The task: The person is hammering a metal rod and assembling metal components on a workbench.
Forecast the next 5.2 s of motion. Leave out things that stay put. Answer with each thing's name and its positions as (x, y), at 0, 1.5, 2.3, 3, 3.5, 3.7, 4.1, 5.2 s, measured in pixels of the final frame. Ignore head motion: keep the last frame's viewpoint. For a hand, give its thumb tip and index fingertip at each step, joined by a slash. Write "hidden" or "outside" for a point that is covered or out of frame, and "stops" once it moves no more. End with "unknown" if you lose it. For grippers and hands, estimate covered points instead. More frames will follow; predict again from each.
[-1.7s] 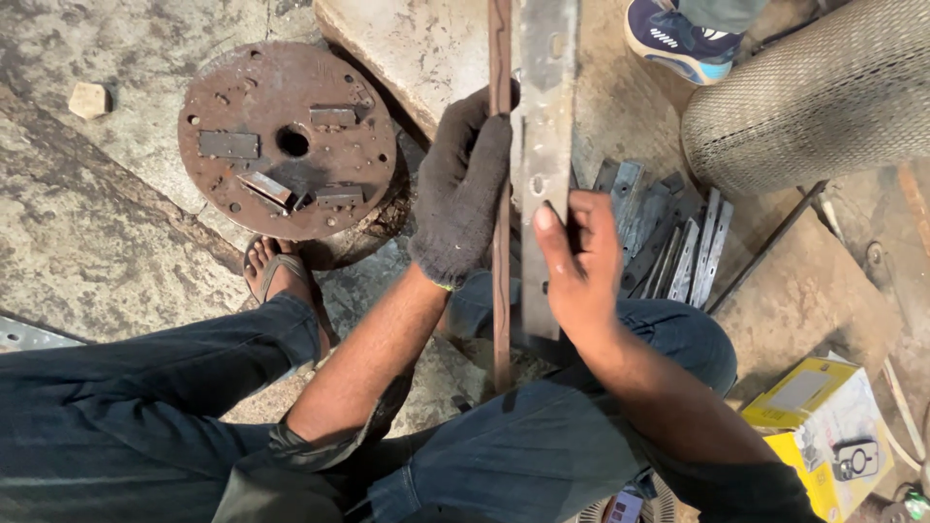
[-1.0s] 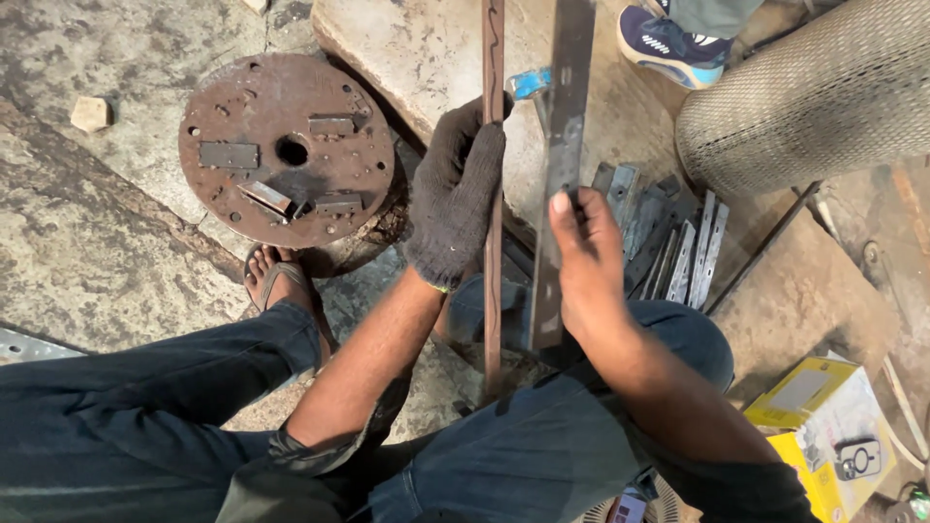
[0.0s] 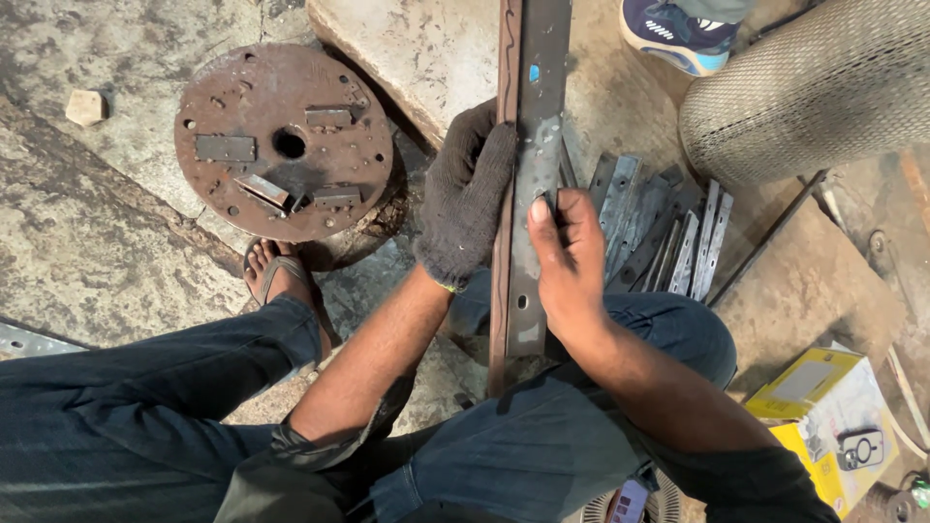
long rusty square metal rod: (506, 189) (505, 193) (506, 190) (518, 189) (509, 205) (511, 202) (517, 193) (513, 226)
flat grey metal strip with holes: (539, 160) (538, 165) (549, 164) (529, 179) (522, 195) (524, 193) (528, 183) (525, 202)
left hand: (508, 133)/(507, 105) (508, 135)/(505, 110) (508, 127)/(505, 100) (527, 137)/(509, 86) (525, 144)/(508, 88) (527, 139)/(509, 84) (527, 134)/(514, 84) (522, 140)/(516, 105)
right hand: (536, 209)/(537, 212) (534, 213)/(535, 214) (554, 196)/(532, 216) (520, 217)/(511, 215) (517, 218)/(504, 205) (517, 216)/(503, 210) (517, 215)/(507, 216) (520, 213)/(507, 224)

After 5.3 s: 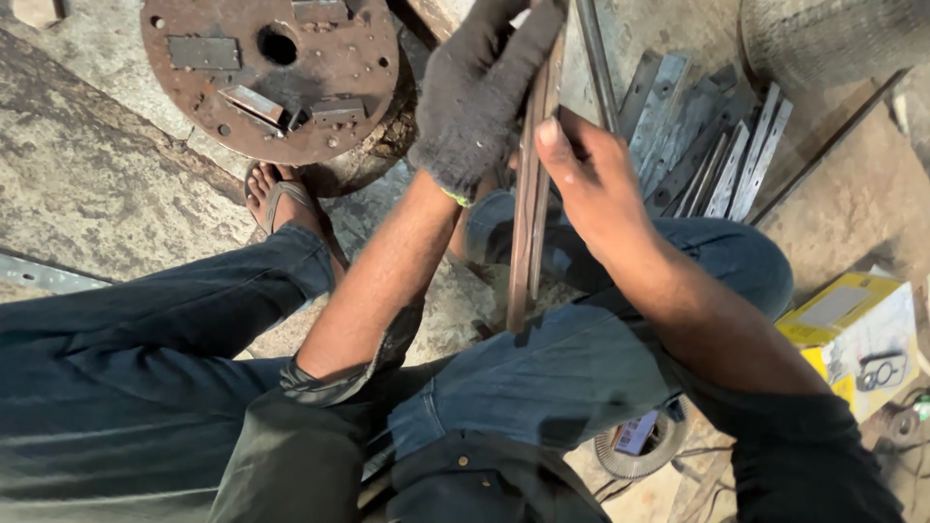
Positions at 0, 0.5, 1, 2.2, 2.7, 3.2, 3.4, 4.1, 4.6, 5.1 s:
long rusty square metal rod: (533, 145) (534, 190) (546, 205) (544, 217) (522, 219) (510, 199) (497, 202) (432, 74) (334, 43) (395, 20)
flat grey metal strip with holes: (549, 113) (548, 173) (558, 174) (549, 183) (537, 190) (527, 196) (508, 201) (387, 201) (297, 201) outside
left hand: (544, 22)/outside (496, 64)/(497, 70) (502, 73)/(493, 73) (532, 92)/(531, 94) (487, 150)/(494, 147) (517, 110)/(527, 110) (488, 103)/(502, 100) outside (165, 36)/(232, 4) (90, 281)/(77, 225)
right hand: (540, 127)/(525, 149) (530, 138)/(530, 137) (540, 147)/(539, 102) (521, 149)/(540, 123) unknown

